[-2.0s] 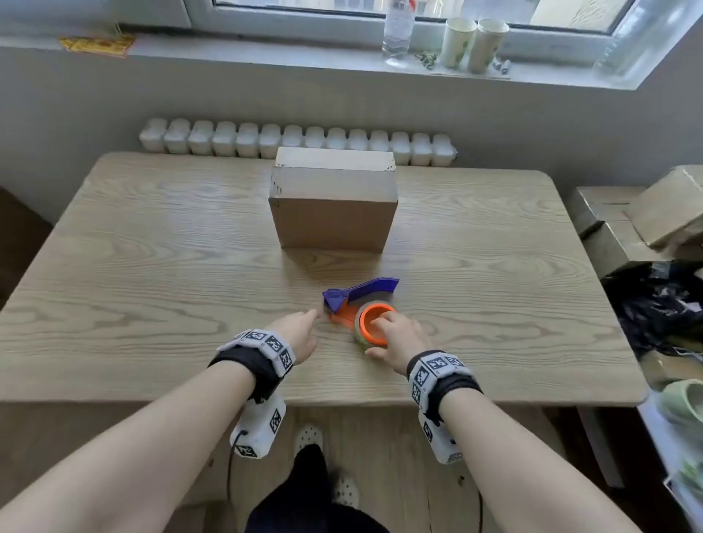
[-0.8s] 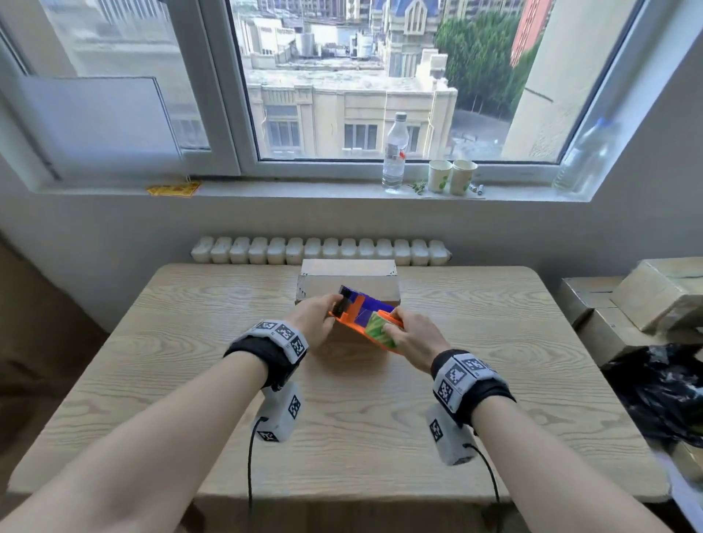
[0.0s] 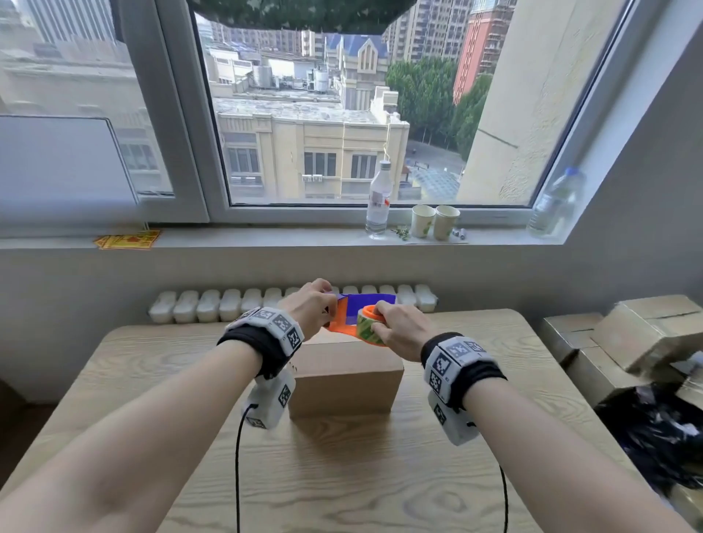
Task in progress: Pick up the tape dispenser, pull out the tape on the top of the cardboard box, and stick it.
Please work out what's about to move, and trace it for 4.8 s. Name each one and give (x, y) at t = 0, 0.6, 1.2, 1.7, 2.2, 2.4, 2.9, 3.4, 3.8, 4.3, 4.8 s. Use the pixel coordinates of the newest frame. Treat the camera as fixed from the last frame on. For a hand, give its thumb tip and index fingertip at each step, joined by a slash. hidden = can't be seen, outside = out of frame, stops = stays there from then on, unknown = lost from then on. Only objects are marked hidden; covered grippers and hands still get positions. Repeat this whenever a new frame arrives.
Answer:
orange and purple tape dispenser: (361, 316) (367, 306) (372, 301) (408, 304) (428, 313) (438, 320) (436, 337) (428, 340) (425, 343) (423, 346) (420, 351)
left hand: (333, 315)/(331, 318) (323, 308)/(327, 283) (313, 296)/(315, 296) (305, 298)/(305, 300) (301, 314)/(302, 316) (300, 313)/(298, 317) (286, 329)/(284, 333) (279, 334)/(277, 343) (277, 340)/(275, 348) (281, 347)/(279, 351) (286, 349)/(276, 345)
right hand: (373, 322)/(378, 323) (378, 301)/(380, 305) (378, 290)/(390, 296) (403, 291)/(421, 297) (428, 294)/(443, 304) (433, 301)/(450, 311) (432, 317)/(440, 325) (412, 327)/(428, 329) (408, 330)/(427, 334) (402, 334)/(426, 335) (398, 336)/(423, 338)

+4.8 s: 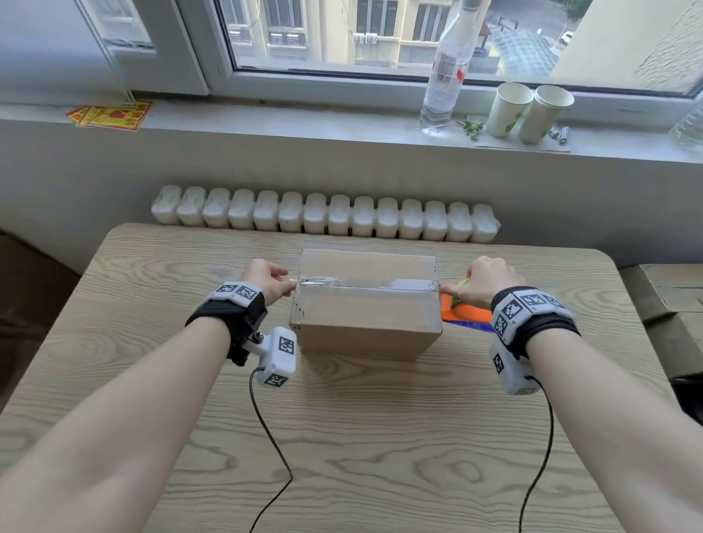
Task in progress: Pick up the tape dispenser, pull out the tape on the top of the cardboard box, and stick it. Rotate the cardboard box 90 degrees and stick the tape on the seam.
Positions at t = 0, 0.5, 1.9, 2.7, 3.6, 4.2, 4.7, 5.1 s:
orange and purple tape dispenser: (467, 310) (470, 313) (472, 319) (497, 331) (501, 330) (493, 323) (486, 321) (492, 331)
brown cardboard box: (367, 303) (367, 303) (367, 303) (357, 291) (356, 283) stops
left hand: (295, 283)/(284, 274) (304, 275)/(290, 270) (445, 325)/(443, 285) (435, 330)/(436, 283) (414, 326)/(434, 285) (413, 329)/(435, 289) stops
right hand: (440, 286)/(475, 293) (446, 287)/(478, 294) (448, 289)/(483, 300) (482, 306)/(509, 322) (511, 309)/(529, 327) (495, 306)/(522, 322) (494, 306)/(526, 326) (498, 314)/(531, 336)

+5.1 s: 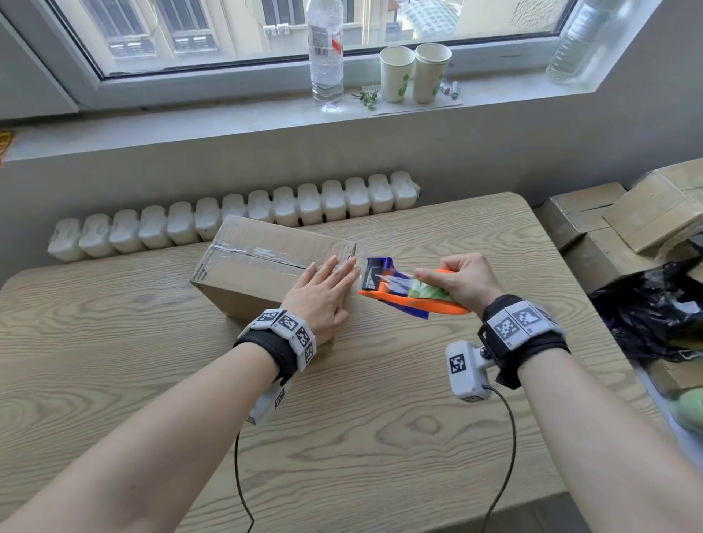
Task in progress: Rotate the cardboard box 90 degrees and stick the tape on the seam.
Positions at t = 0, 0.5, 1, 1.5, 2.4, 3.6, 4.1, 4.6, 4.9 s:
orange and purple tape dispenser: (411, 288) (405, 256) (412, 283) (414, 293) (405, 290) (325, 269) (340, 267) (357, 267) (382, 259)
brown cardboard box: (274, 270) (274, 270) (271, 268) (274, 265) (288, 257) (289, 267) stops
left hand: (345, 306)/(358, 263) (341, 309)/(354, 279) (335, 311)/(344, 288) (319, 311)/(345, 265) (329, 306)/(327, 263) (299, 250)/(298, 249) (270, 265)/(294, 252) (268, 256)/(260, 258) (251, 254)/(241, 255)
right hand: (414, 271)/(445, 283) (415, 235)/(445, 254) (419, 260)/(443, 279) (421, 269)/(449, 289) (411, 265)/(439, 287) (314, 250)/(362, 254) (334, 236)/(360, 255) (342, 235)/(374, 253) (371, 232)/(402, 248)

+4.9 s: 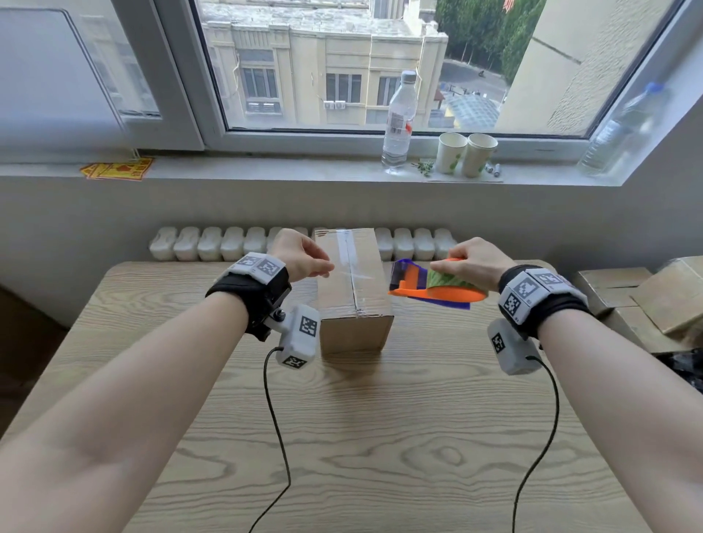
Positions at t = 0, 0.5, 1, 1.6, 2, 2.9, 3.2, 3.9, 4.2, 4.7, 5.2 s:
orange and purple tape dispenser: (435, 285) (445, 317) (432, 319) (426, 317) (424, 315) (474, 335) (465, 328) (449, 317) (441, 314) (436, 280) (440, 328)
left hand: (333, 265)/(327, 264) (317, 307)/(310, 307) (326, 308)/(309, 319) (324, 299)/(300, 300) (359, 312)/(361, 286) (378, 332)/(387, 298) (387, 329)/(390, 294) (385, 330)/(391, 294) (386, 327)/(393, 293) (390, 340)/(402, 305) (371, 327)/(365, 287)
right hand: (429, 262)/(452, 278) (418, 294)/(454, 303) (408, 305)/(444, 305) (401, 304)/(438, 306) (400, 300)/(437, 305) (454, 311)/(489, 324) (459, 306)/(489, 314) (445, 297)/(473, 306) (439, 296)/(462, 309) (441, 263)/(466, 276) (445, 310)/(461, 331)

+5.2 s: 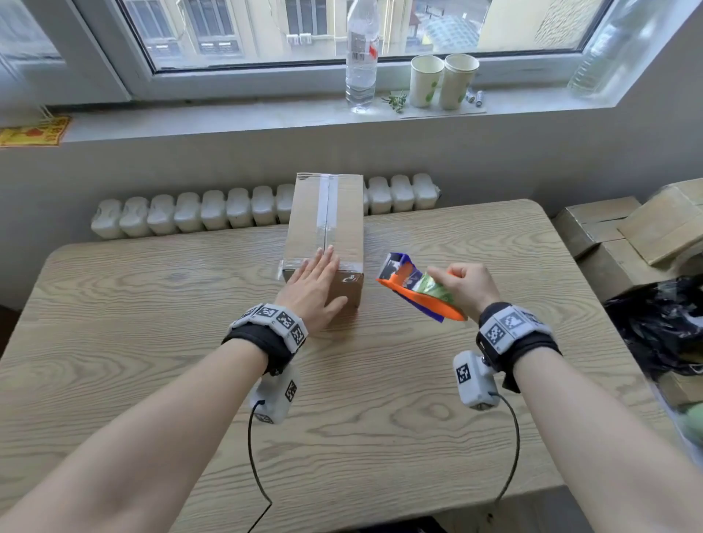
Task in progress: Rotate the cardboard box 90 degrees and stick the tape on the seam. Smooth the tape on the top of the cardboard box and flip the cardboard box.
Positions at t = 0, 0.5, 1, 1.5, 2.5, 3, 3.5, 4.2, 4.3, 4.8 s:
orange and purple tape dispenser: (421, 289) (380, 337) (374, 350) (367, 348) stops
left hand: (346, 294)/(336, 250) (307, 300)/(286, 260) (304, 297)/(283, 263) (296, 290)/(283, 266) (280, 276)/(295, 267) (294, 274)/(295, 265) (293, 274)/(297, 262) (303, 280)/(296, 266) (306, 279)/(296, 266) (302, 271)/(296, 265)
right hand: (426, 268)/(444, 290) (386, 335)/(395, 346) (367, 384)/(380, 382) (380, 307)/(376, 260) (378, 272)/(364, 262) (361, 269)/(363, 265) (326, 290)/(315, 261) (357, 282)/(357, 253) (361, 287)/(362, 257) (359, 285)/(354, 256)

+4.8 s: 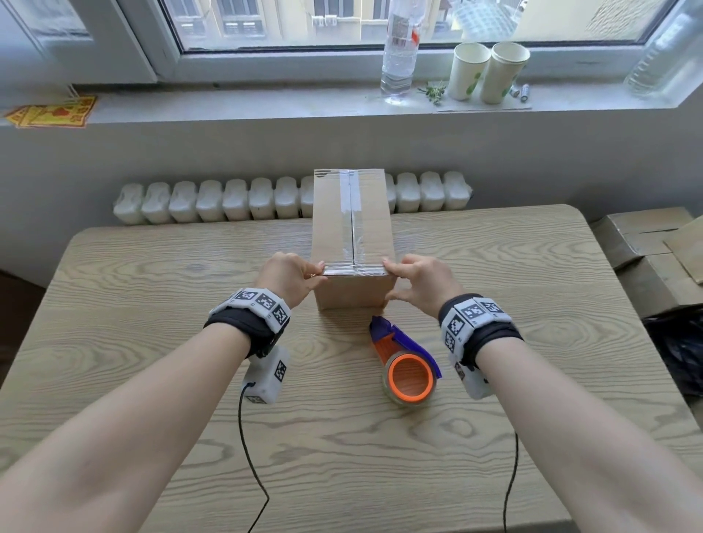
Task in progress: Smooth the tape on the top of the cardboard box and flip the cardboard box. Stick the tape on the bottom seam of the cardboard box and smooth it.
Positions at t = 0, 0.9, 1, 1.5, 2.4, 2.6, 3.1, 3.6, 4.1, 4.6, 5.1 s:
orange and purple tape dispenser: (405, 360) (405, 360) (405, 360) (405, 360) (405, 360) (405, 360) (405, 360) (410, 368) (438, 364) (459, 309) (422, 262)
brown cardboard box: (353, 238) (342, 242) (341, 240) (346, 257) (343, 264) (345, 273) (353, 268) (360, 285) stops
left hand: (327, 273)/(320, 266) (304, 289)/(335, 245) (306, 288)/(344, 245) (296, 279)/(324, 233) (301, 266)/(301, 249) (300, 285)/(306, 266) (333, 303)/(331, 279) (331, 321)/(341, 296) (325, 315)/(348, 295) (368, 256)/(398, 245) (377, 234)/(374, 238)
right hand: (386, 292)/(382, 260) (325, 301)/(355, 249) (329, 299)/(353, 249) (382, 298)/(374, 252) (347, 305)/(378, 271) (357, 315)/(385, 266) (391, 293)/(390, 263) (396, 362)/(410, 362) (414, 367)/(425, 364) (455, 278)/(464, 289) (418, 251)/(434, 250)

